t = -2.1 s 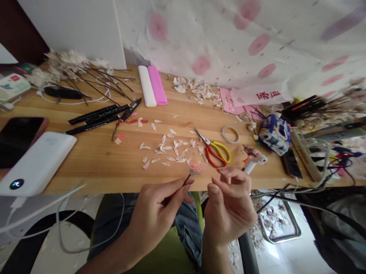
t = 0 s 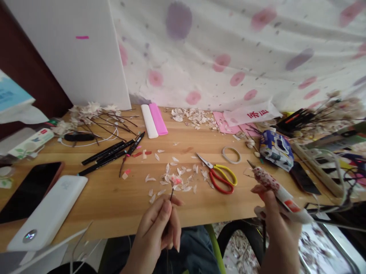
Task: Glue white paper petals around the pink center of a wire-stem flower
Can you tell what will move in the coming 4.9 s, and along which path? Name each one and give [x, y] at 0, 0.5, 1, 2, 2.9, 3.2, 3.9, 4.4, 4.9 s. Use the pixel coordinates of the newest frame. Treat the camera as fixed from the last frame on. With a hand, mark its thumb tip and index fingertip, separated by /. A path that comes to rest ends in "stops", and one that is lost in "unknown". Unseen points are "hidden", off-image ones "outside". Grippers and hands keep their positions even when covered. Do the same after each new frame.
white hot glue gun with red pattern: [278, 193] [232, 247] [228, 249] [223, 248] [219, 239] [221, 238] [223, 238] [221, 233] [213, 219]
left hand: [172, 198]/[181, 209] [175, 201]/[179, 219] [177, 202]/[181, 219] [181, 207]/[174, 215] [181, 207]/[174, 219] [182, 208]/[175, 221] [184, 208]/[176, 221] [182, 204]/[175, 219] [177, 198]/[171, 212]
right hand: [259, 188]/[254, 190] [214, 266]/[213, 238] [200, 261]/[208, 238] [203, 264]/[204, 234] [199, 250]/[209, 237] [204, 248]/[215, 238] [203, 248]/[217, 239] [200, 245]/[213, 235] [192, 227]/[208, 226]

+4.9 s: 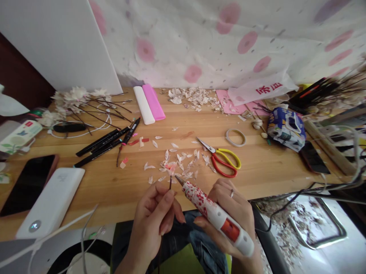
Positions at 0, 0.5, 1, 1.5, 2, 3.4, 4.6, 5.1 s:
wire-stem flower with pink center: [170, 180] [145, 172] [141, 169] [138, 171] [136, 172] [135, 173] [141, 172] [142, 172]
white hot glue gun with red pattern: [214, 213] [273, 164] [267, 161] stops
left hand: [174, 189]/[170, 201] [150, 180]/[147, 192] [147, 175]/[145, 183] [145, 178]/[142, 184] [140, 178]/[141, 184] [140, 178]/[141, 183] [145, 178]/[146, 184] [144, 177]/[145, 186]
right hand: [192, 217]/[209, 214] [257, 164]/[256, 171] [310, 183]/[313, 181] unknown

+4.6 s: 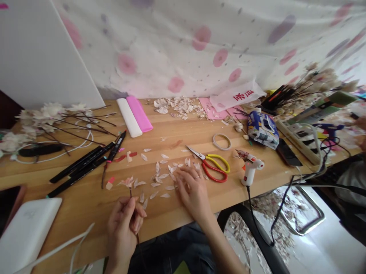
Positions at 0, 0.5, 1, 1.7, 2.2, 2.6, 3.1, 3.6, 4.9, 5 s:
wire-stem flower with pink center: [130, 192] [131, 191] [129, 192] [128, 192] [128, 192] [127, 192] [128, 192] [130, 190] [159, 221] [161, 221]
white paper petal: hidden hidden hidden hidden hidden hidden [170, 209] [165, 223] [175, 222] [174, 223]
left hand: [135, 198]/[136, 204] [134, 197]/[135, 206] [132, 198]/[133, 208] [131, 199]/[133, 206] [132, 198]/[133, 206] [134, 198]/[134, 205] [135, 199]/[134, 204] [137, 197]/[134, 206] [159, 240]/[159, 250] [162, 240]/[159, 250]
right hand: [181, 177]/[175, 172] [168, 192]/[162, 185] [167, 187]/[166, 188] [158, 194]/[159, 195] [155, 194]/[155, 193] [156, 196]/[154, 198] [176, 212]/[170, 209] [171, 222]/[168, 222] [179, 221]/[175, 227] [179, 221]/[175, 226]

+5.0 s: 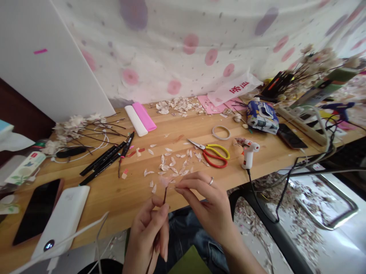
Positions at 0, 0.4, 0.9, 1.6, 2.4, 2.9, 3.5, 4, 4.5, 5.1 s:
wire-stem flower with pink center: [166, 192] [170, 194] [171, 194] [176, 196] [179, 197] [181, 197] [182, 194] stops
left hand: [166, 202]/[166, 214] [172, 204]/[171, 213] [173, 204]/[171, 217] [174, 206]/[179, 217] [177, 208]/[175, 220] [179, 209]/[178, 222] [175, 206]/[181, 218] [176, 205]/[186, 216] [175, 204]/[186, 215] [176, 207]/[183, 218]
right hand: [178, 187]/[174, 188] [181, 186]/[177, 187] [180, 186]/[177, 185] [173, 191]/[177, 196] [171, 198]/[177, 205] [177, 194]/[184, 205] [177, 190]/[186, 202] [178, 190]/[187, 204] [174, 196]/[186, 201] [179, 190]/[187, 202]

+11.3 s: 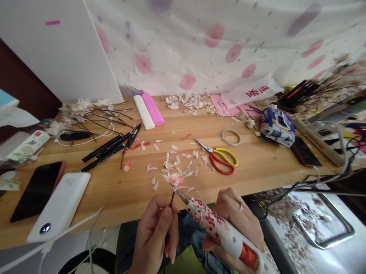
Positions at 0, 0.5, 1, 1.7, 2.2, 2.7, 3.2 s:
wire-stem flower with pink center: [173, 193] [139, 185] [123, 180] [133, 172] stops
white hot glue gun with red pattern: hidden [241, 197] [271, 163] [266, 159] stops
left hand: [167, 207]/[172, 220] [137, 194]/[146, 200] [124, 185]/[130, 193] [135, 176]/[138, 184] [130, 180]/[137, 186] stops

